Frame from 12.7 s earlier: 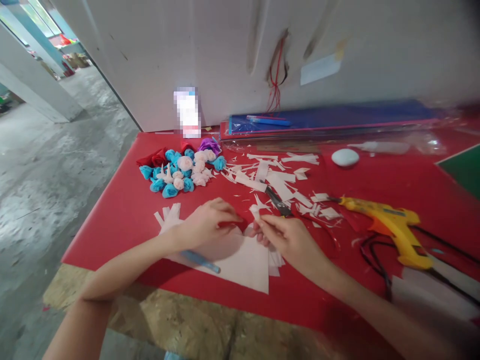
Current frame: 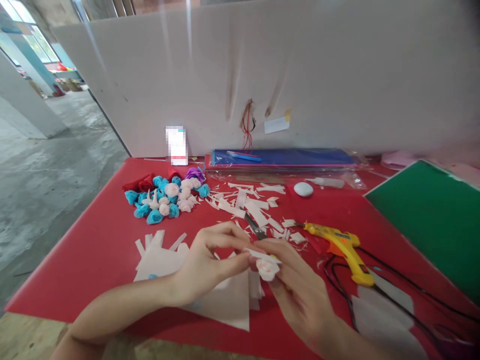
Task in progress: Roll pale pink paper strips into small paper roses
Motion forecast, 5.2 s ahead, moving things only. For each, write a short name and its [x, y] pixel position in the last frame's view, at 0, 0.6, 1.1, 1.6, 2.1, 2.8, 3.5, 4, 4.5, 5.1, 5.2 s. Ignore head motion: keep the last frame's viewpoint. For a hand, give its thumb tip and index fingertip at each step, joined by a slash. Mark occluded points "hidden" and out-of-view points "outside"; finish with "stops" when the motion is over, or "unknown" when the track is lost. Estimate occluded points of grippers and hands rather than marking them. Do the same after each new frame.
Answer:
pale pink paper rose: [267, 268] [276, 272] [269, 261] [268, 264] [271, 267] [269, 271] [265, 265] [269, 259] [269, 269] [257, 260] [258, 261]
left hand: [256, 255]/[268, 254] [257, 261]/[273, 254] [258, 257]/[264, 271] [268, 264]/[266, 272] [266, 270]/[264, 277] [274, 273]/[260, 286] [269, 272]/[256, 283] [258, 266]/[273, 274] [269, 282]/[272, 281] [261, 272]/[261, 273] [263, 274]/[261, 273]
right hand: [268, 270]/[252, 264] [273, 272]/[258, 271] [267, 264]/[253, 263] [267, 264]/[247, 263] [266, 267]/[257, 246] [271, 270]/[264, 276] [268, 267]/[267, 281] [269, 262]/[271, 286] [269, 268]/[272, 302] [263, 276]/[261, 300] [260, 282]/[263, 299]

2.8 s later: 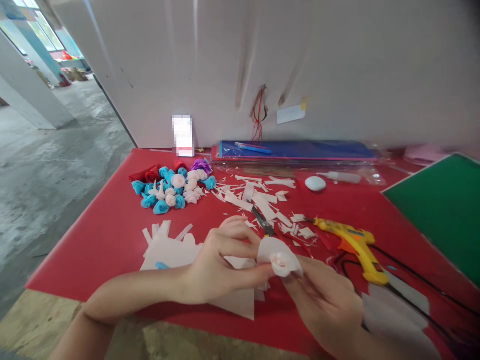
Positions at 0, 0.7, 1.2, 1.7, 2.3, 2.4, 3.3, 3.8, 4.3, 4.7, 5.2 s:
pale pink paper rose: [281, 264] [276, 258] [281, 252] [280, 262] [268, 253] [268, 254] [264, 262] [259, 255] [261, 258] stops
pale pink paper petal: [277, 249] [276, 246] [284, 245] [283, 255] [274, 254] [275, 255] [272, 257] [269, 250] [270, 253] [270, 256] [272, 260]
left hand: [288, 267]/[270, 279] [280, 266]/[266, 276] [269, 259]/[285, 268] [281, 276]/[284, 275] [271, 265]/[271, 266] [273, 267]/[271, 266] [274, 273]/[271, 274] [272, 268]/[269, 273] [270, 268]/[269, 270] [271, 267]/[271, 269] [275, 271]/[276, 270]
right hand: [283, 263]/[274, 269] [279, 260]/[277, 274] [281, 256]/[281, 279] [280, 261]/[282, 295] [274, 269]/[271, 292] [270, 274]/[272, 291] [276, 267]/[276, 294] [281, 263]/[275, 275] [280, 271]/[276, 275] [284, 283]/[275, 293] [280, 280]/[270, 287]

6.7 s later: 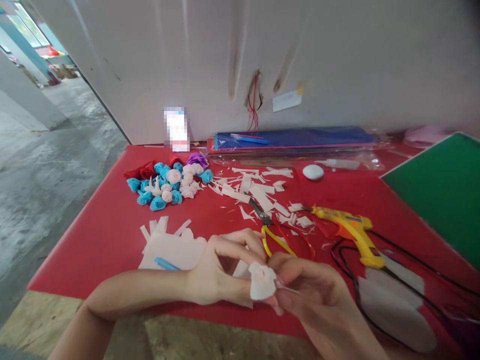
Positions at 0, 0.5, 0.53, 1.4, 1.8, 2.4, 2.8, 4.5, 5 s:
pale pink paper rose: [261, 276] [258, 268] [259, 268] [273, 260] [269, 246] [279, 262] [277, 271] [280, 314] [288, 271]
pale pink paper petal: [262, 289] [260, 280] [260, 281] [283, 260] [276, 245] hidden hidden hidden hidden
left hand: [278, 308]/[276, 289] [273, 289]/[270, 278] [273, 289]/[268, 277] [280, 269]/[271, 265] [267, 255]/[270, 258] [277, 271]/[279, 259] [264, 259]/[274, 269] [279, 292]/[278, 275] [271, 261]/[268, 260]
right hand: [271, 291]/[280, 295] [269, 282]/[264, 280] [272, 281]/[263, 278] [263, 255]/[260, 281] [263, 250]/[258, 263] [270, 256]/[258, 263] [271, 257]/[259, 272] [257, 285]/[256, 290] [290, 281]/[286, 320]

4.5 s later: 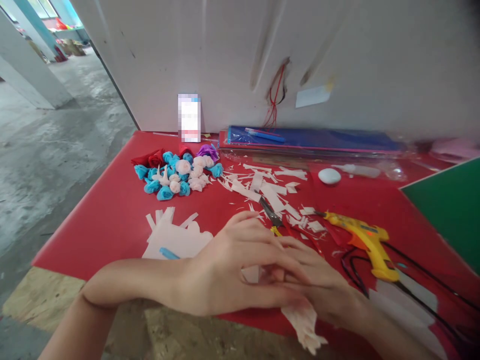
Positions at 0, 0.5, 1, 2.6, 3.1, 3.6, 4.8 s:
pale pink paper rose: [304, 324] [316, 280] [308, 284] [308, 289] [303, 283] [298, 280] [289, 289]
left hand: [305, 301]/[303, 283] [303, 269]/[295, 267] [299, 282]/[293, 274] [288, 291]/[284, 275] [288, 293]/[268, 280] [275, 278]/[272, 279] unknown
right hand: [278, 291]/[271, 293] [322, 292]/[303, 328] [288, 300]/[285, 336] [283, 308]/[254, 333] [283, 300]/[256, 331] [279, 291]/[275, 328] [277, 305]/[278, 310]

